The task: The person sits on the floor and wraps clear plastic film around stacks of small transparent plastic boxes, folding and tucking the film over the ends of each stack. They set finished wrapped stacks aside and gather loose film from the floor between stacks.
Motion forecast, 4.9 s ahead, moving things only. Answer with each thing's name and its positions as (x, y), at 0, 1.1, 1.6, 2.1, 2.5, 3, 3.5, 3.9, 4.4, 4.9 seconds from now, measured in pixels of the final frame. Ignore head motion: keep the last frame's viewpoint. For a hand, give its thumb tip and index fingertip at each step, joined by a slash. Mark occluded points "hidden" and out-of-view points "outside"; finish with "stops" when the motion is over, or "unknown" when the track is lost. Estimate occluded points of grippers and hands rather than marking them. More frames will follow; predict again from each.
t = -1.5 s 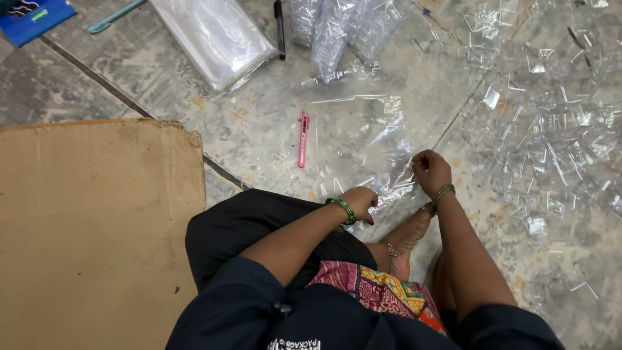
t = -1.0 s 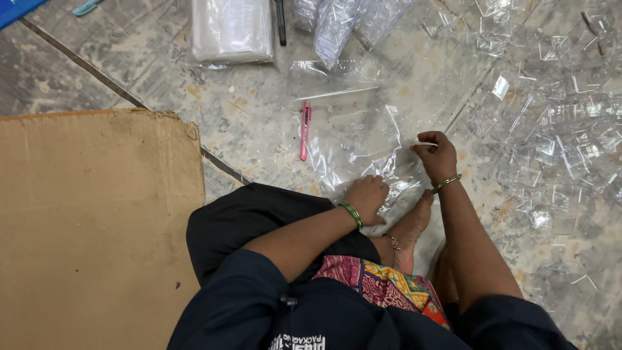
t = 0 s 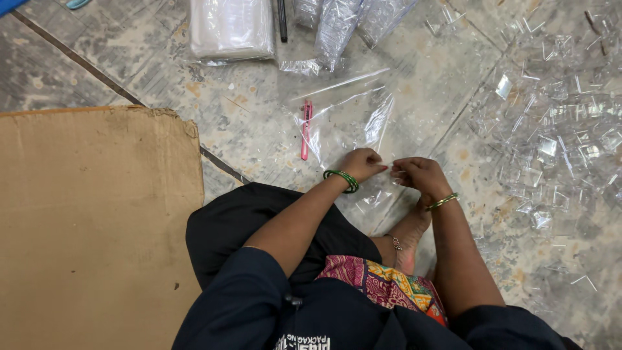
clear plastic bag: (348, 126) (347, 123) (337, 124) (358, 118) (403, 144) (390, 158) (407, 171) (398, 183) (400, 143) (356, 134)
left hand: (385, 168)/(378, 160) (392, 169)/(383, 160) (383, 142)/(374, 144) (415, 150)/(406, 156) (438, 202)/(437, 203) (448, 260)/(450, 259) (404, 148)/(399, 127) (384, 117)/(383, 134) (349, 113)/(345, 126) (285, 95)/(293, 107)
right hand: (403, 163)/(397, 165) (388, 158)/(391, 165) (418, 163)/(439, 154) (380, 174)/(377, 163) (430, 117)/(408, 104) (430, 102)/(396, 89) (451, 104)/(402, 77) (374, 130)/(374, 135) (382, 109)/(350, 98) (411, 185)/(400, 176)

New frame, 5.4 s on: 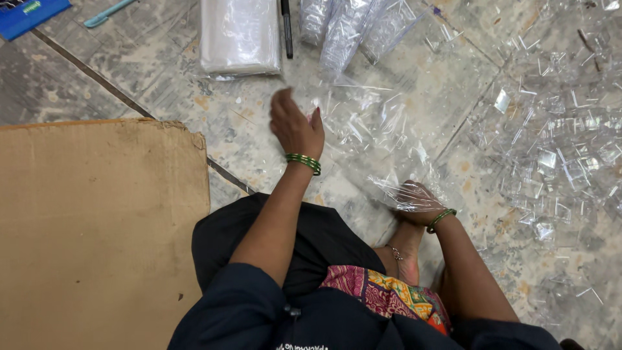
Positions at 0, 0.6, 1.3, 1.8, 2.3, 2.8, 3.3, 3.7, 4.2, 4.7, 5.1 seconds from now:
clear plastic bag: (379, 146) (365, 156) (375, 141) (381, 135) (461, 191) stops
stack of clear plastic boxes: (391, 31) (391, 31) (391, 31) (404, 42) (451, 12) (409, 9) (385, 49) (371, 52) (374, 44) (387, 72) (412, 78)
left hand: (315, 113)/(290, 94) (282, 129)/(274, 122) (304, 113)/(297, 92) (368, 154)/(359, 155) (396, 153)/(369, 152) (376, 131)/(360, 126) (378, 105)/(323, 49) (372, 88)/(356, 45) (373, 95)/(353, 40) (383, 105)/(365, 64) (400, 129)/(345, 60)
right hand: (400, 208)/(402, 204) (409, 216)/(406, 206) (441, 80)/(467, 43) (380, 61)/(411, 40) (423, 53)/(444, 20) (377, 61)/(413, 21) (362, 90)/(385, 45) (352, 97)/(359, 58) (344, 91)/(363, 55) (347, 122)/(358, 94) (360, 122)/(367, 100)

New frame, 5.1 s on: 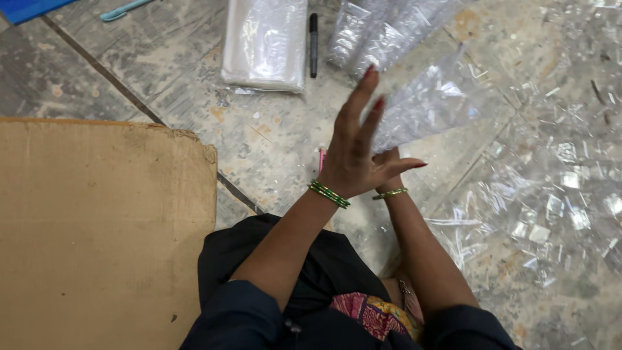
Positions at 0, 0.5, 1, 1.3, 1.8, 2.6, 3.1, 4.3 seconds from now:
clear plastic bag: (462, 224) (462, 224) (455, 189) (387, 162) outside (234, 141) (230, 151) (262, 144)
stack of clear plastic boxes: (428, 107) outside outside outside (571, 159) (419, 173) (351, 170) (255, 162)
left hand: (422, 167)/(384, 97) (439, 273)/(452, 269) (407, 211)/(412, 203) (354, 145)/(346, 140) outside (308, 116)/(300, 118) (297, 106)/(295, 110) (392, 176)/(384, 179)
right hand: (368, 143)/(377, 121) (483, 192)/(533, 165) (520, 211)/(588, 185) (491, 200)/(547, 174) (449, 201)/(497, 165) (399, 222)/(418, 181) (386, 220)/(394, 178) (306, 200)/(301, 172)

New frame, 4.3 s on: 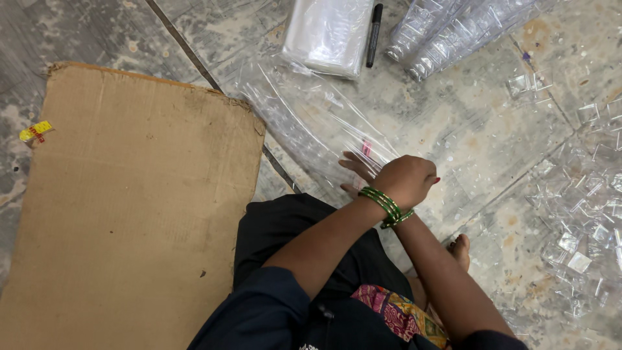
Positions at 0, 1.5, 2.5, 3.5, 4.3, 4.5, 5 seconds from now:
clear plastic bag: (311, 126) (312, 124) (310, 125) (307, 131) (304, 118) (301, 118) (305, 110)
stack of clear plastic boxes: (306, 141) (280, 107) stops
stack of clear plastic boxes: (466, 37) (470, 72) (457, 7) (461, 75) (458, 95) (473, 103) (486, 153)
left hand: (435, 178)/(425, 180) (381, 128)/(371, 122) (387, 129)/(376, 124) (394, 199)/(392, 183) (377, 159)/(381, 158) (370, 163)/(375, 167) (380, 136)/(401, 107)
right hand: (342, 189)/(342, 161) (426, 94)/(465, 74) (417, 47)/(479, 14) (412, 113)/(471, 98) (389, 134)/(421, 118) (402, 140)/(430, 126) (428, 196)/(460, 175)

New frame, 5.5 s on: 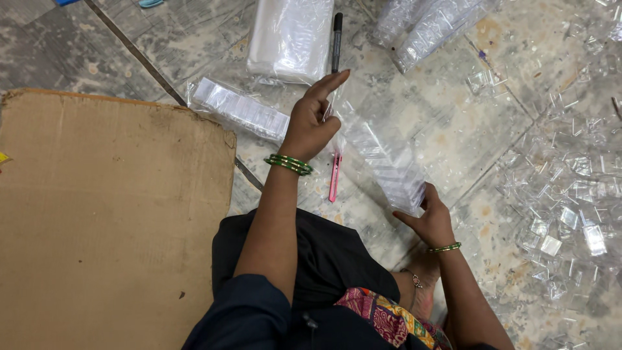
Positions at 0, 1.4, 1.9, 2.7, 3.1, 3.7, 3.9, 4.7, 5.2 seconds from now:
clear plastic bag: (272, 117) (282, 143) (259, 140) (257, 145) (256, 142) (257, 143) (257, 142) (257, 144) (253, 136)
stack of clear plastic boxes: (381, 163) (283, 126) (245, 100) stops
stack of clear plastic boxes: (439, 29) (439, 29) (439, 29) (426, 64) outside outside (431, 2) (425, 8) (439, 56)
left hand: (335, 123)/(349, 72) (392, 189)/(414, 177) (360, 168)/(378, 146) (358, 183)/(379, 163) (362, 182)/(381, 161) (366, 178)/(384, 151) (366, 179)/(383, 152) (362, 180)/(382, 154) (357, 163)/(377, 131)
right hand: (396, 214)/(418, 189) (375, 165)/(364, 155) (385, 168)/(385, 153) (404, 96)/(437, 80) (470, 11)/(490, 1) outside outside (390, 37)/(424, 34) (393, 103)/(425, 92)

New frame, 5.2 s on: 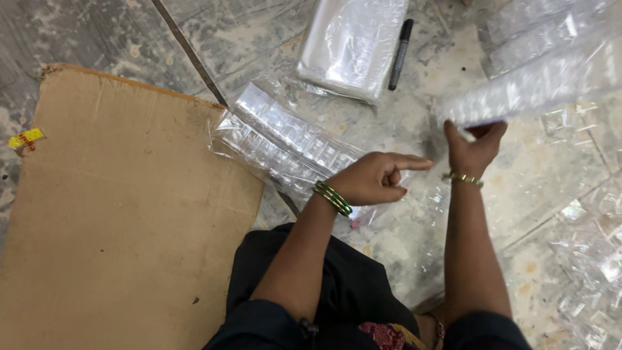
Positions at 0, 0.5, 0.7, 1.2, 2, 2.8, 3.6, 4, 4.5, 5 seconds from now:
clear plastic bag: (292, 146) (295, 138) (295, 138) (296, 134) (307, 132) (321, 135) (335, 133) (331, 130) (296, 133) (298, 131)
stack of clear plastic boxes: (525, 89) (522, 157) (524, 152) (466, 178) (418, 200) (395, 164) (410, 165) (407, 158) (347, 142) (337, 131)
left hand: (401, 195)/(431, 164) (394, 178)/(424, 138) (395, 175)/(424, 135) (391, 160)/(421, 121) (418, 172)/(448, 151) (429, 218)/(449, 213) (408, 160)/(337, 99) (391, 170)/(331, 104) (430, 207)/(410, 158) (426, 172)/(412, 180)
right hand: (446, 123)/(488, 117) (443, 139)/(464, 133) (446, 144)/(468, 135) (441, 226)/(466, 202) (440, 246)/(465, 213) (444, 214)/(429, 209) (473, 201)/(447, 186) (451, 192)/(451, 177) (424, 191)/(406, 179) (422, 193)/(407, 185)

